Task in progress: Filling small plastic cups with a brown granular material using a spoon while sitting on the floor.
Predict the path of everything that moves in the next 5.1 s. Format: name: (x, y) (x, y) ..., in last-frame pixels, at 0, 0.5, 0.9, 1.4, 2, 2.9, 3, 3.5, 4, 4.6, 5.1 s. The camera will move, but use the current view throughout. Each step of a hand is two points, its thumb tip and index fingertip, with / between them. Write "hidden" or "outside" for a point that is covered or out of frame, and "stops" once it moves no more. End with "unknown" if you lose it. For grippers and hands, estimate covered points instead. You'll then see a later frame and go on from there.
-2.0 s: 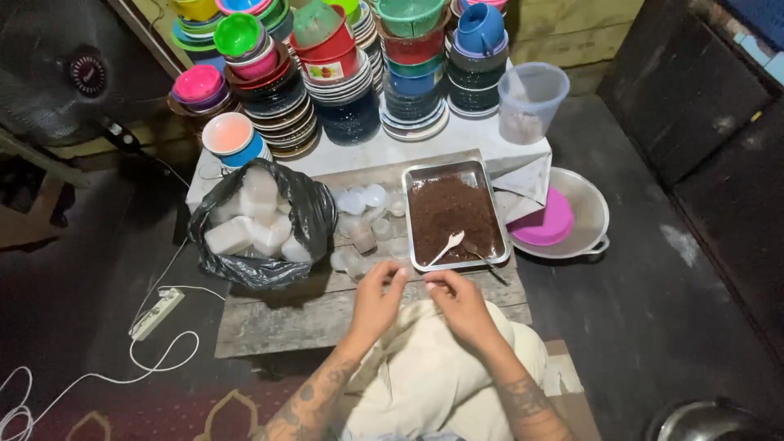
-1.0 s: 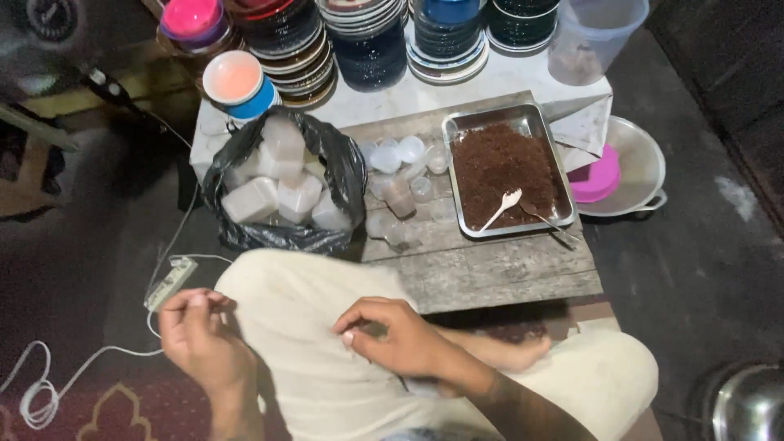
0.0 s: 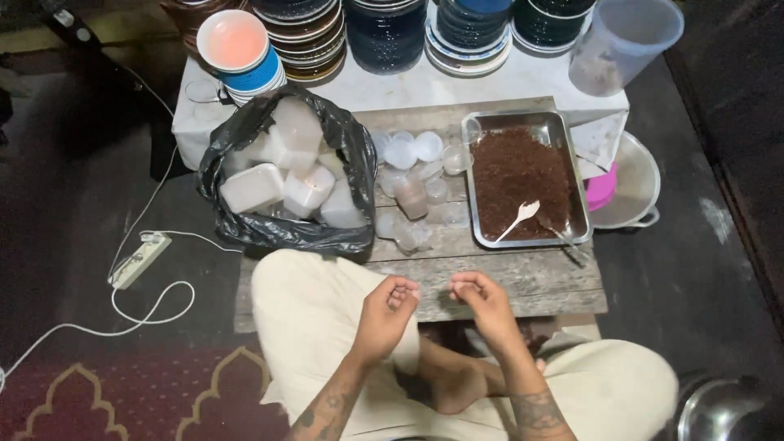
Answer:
small clear plastic cup: (413, 235) (413, 235) (413, 235) (407, 222) (419, 226) (407, 233) (396, 231) (396, 236) (396, 236) (396, 236) (414, 242)
left hand: (416, 295)/(416, 288) (410, 302)/(407, 296) (402, 295)/(408, 288) (397, 252)/(387, 212) (412, 245)/(393, 220) (395, 255)/(390, 220) (382, 241)/(382, 236) (316, 195)/(317, 186) (420, 289)/(425, 269) (393, 257)/(390, 247) (421, 254)/(406, 231)
right hand: (458, 288)/(452, 276) (413, 277)/(408, 267) (416, 277)/(412, 274) (405, 240)/(415, 222) (422, 250)/(435, 232) (419, 240)/(433, 218) (397, 229)/(408, 207) (371, 203)/(391, 170) (395, 209)/(412, 194) (423, 219)/(429, 210) (420, 282)/(433, 250)

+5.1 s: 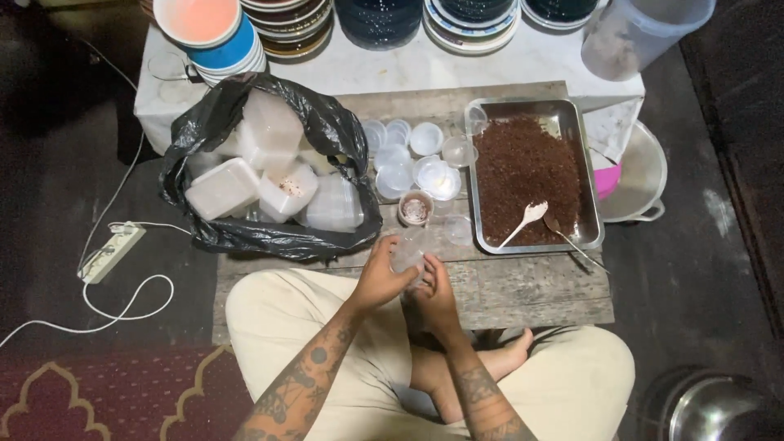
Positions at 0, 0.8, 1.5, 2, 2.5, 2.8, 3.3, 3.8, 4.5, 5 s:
stack of brown-stained plastic cups: (415, 209) (415, 209) (415, 209) (415, 209) (415, 209) (397, 196) (390, 202) (389, 205) (407, 180) (373, 182)
clear plastic cups with lids: (439, 180) (439, 180) (439, 180) (439, 180) (439, 180) (426, 184) (426, 191) (421, 190) (443, 181) (421, 183)
left hand: (418, 268)/(401, 239) (416, 271)/(391, 242) (363, 258)/(359, 252) (244, 189)/(225, 217) (335, 243)/(307, 233) (412, 224)/(408, 201) (403, 224)/(395, 207) (407, 215)/(382, 195) (426, 195)/(403, 165) (394, 202)/(360, 161)
right hand: (415, 291)/(430, 256) (412, 268)/(435, 239) (420, 249)/(440, 226) (323, 197)/(348, 160) (436, 208)/(464, 169) (418, 195)/(439, 170) (437, 199)/(443, 183) (419, 200)/(435, 181) (429, 229)/(467, 205) (367, 259)/(386, 231)

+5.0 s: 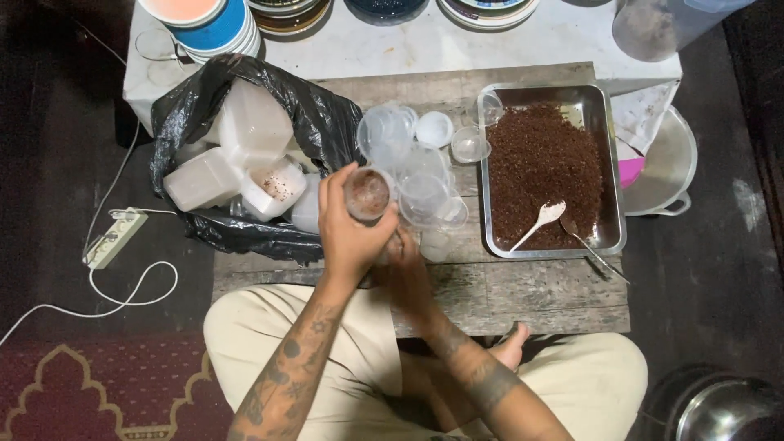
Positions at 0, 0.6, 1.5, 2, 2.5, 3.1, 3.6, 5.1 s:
stack of brown-stained plastic cups: (368, 195) (362, 262) (365, 225) stops
small clear cup with hinged lid: hidden hidden hidden hidden (417, 228) (436, 253) (430, 253) (427, 271)
left hand: (393, 209)/(355, 164) (386, 268)/(365, 246) (446, 231)/(439, 197) (446, 195)/(445, 181) (420, 243)/(397, 214) (383, 255)/(383, 253) (391, 232)/(389, 227) (435, 289)/(423, 257)
right hand: (367, 262)/(386, 234) (435, 203)/(426, 189) (449, 227)/(453, 214) (444, 274)/(453, 252) (443, 276)/(445, 261) (455, 245)/(454, 252) (437, 258)/(450, 233) (455, 274)/(444, 264)

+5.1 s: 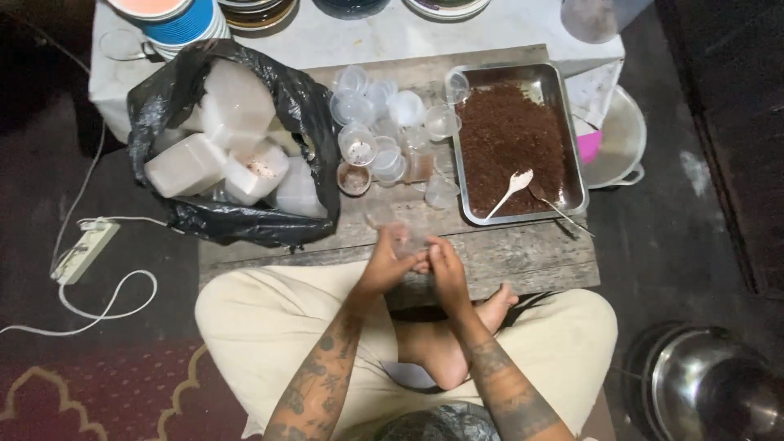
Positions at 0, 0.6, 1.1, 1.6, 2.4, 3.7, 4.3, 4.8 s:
white plastic spoon: (512, 190) (512, 190) (512, 190) (512, 190) (512, 190) (511, 183) (513, 207) (534, 192)
small clear cup with hinged lid: (410, 245) (421, 239) (425, 233) (421, 235) (420, 236) (398, 252) (392, 245) (392, 254)
left hand: (419, 259)/(406, 231) (293, 224)/(246, 233) (268, 179)/(257, 189) (262, 209)/(260, 217) (379, 247)/(366, 236) (417, 261)/(398, 249) (405, 260)/(378, 234) (412, 274)/(385, 234)
right hand: (437, 246)/(426, 239) (411, 250)/(426, 244) (418, 250)/(432, 242) (416, 254)/(428, 239) (413, 259)/(443, 223) (495, 207)/(503, 214) (523, 236)/(525, 239) (543, 211)/(549, 212)

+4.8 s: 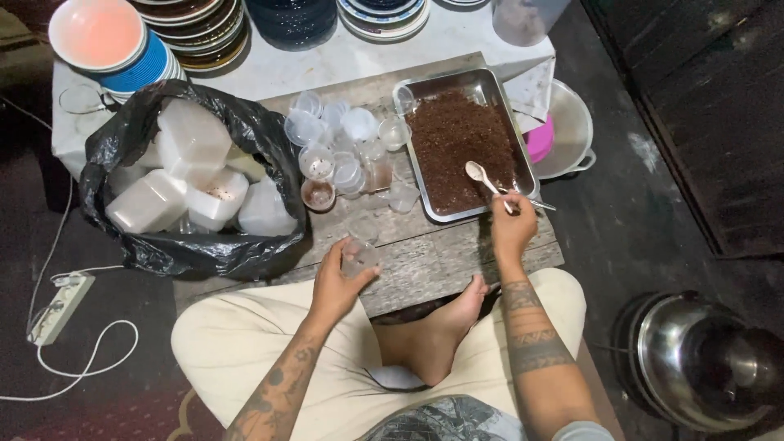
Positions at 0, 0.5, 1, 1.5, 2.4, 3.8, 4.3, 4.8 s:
white plastic spoon: (486, 183) (467, 190) (480, 195) (478, 196) (379, 244) (380, 251) (382, 250) (473, 206)
left hand: (380, 273)/(351, 240) (379, 274)/(349, 245) (384, 269)/(358, 244) (370, 261)/(352, 230) (375, 258)/(356, 229) (384, 254)/(353, 225) (381, 256)/(359, 233) (371, 255)/(349, 227)
right hand: (497, 198)/(502, 199) (477, 189)/(473, 186) (498, 196)/(491, 193) (497, 202)/(490, 195) (398, 241)/(389, 240) (391, 246)/(389, 247) (395, 244)/(391, 247) (488, 207)/(485, 206)

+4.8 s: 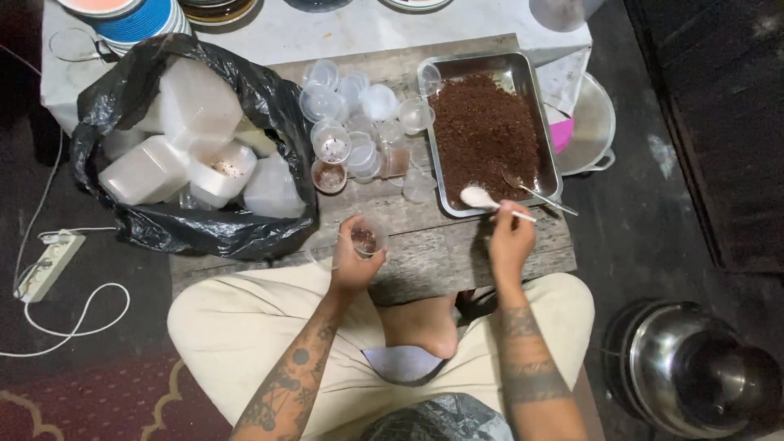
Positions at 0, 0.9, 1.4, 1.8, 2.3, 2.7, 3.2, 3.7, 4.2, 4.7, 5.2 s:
white plastic spoon: (492, 205) (472, 220) (397, 253) (399, 254) (421, 246) (497, 203) (478, 202) (478, 214) (407, 252) stops
small clear cup with hinged lid: (364, 239) (375, 245) (378, 247) (377, 249) (374, 245) (371, 242) (373, 245) (377, 245) (377, 246) (385, 252) (388, 254)
left hand: (382, 247)/(360, 216) (393, 254)/(376, 226) (393, 252)/(375, 224) (391, 254)/(372, 226) (394, 250)/(375, 225) (392, 252)/(368, 225) (395, 254)/(372, 226) (396, 256)/(376, 225) (390, 250)/(380, 228) (404, 257)/(378, 229) (399, 261)/(379, 232)
right hand: (509, 207)/(505, 206) (488, 227)/(486, 219) (406, 263)/(400, 255) (413, 252)/(406, 248) (439, 246)/(431, 244) (509, 204)/(507, 202) (489, 202)/(486, 197) (494, 217)/(489, 211) (417, 254)/(412, 251) (426, 246)/(418, 246) (426, 244)/(420, 246)

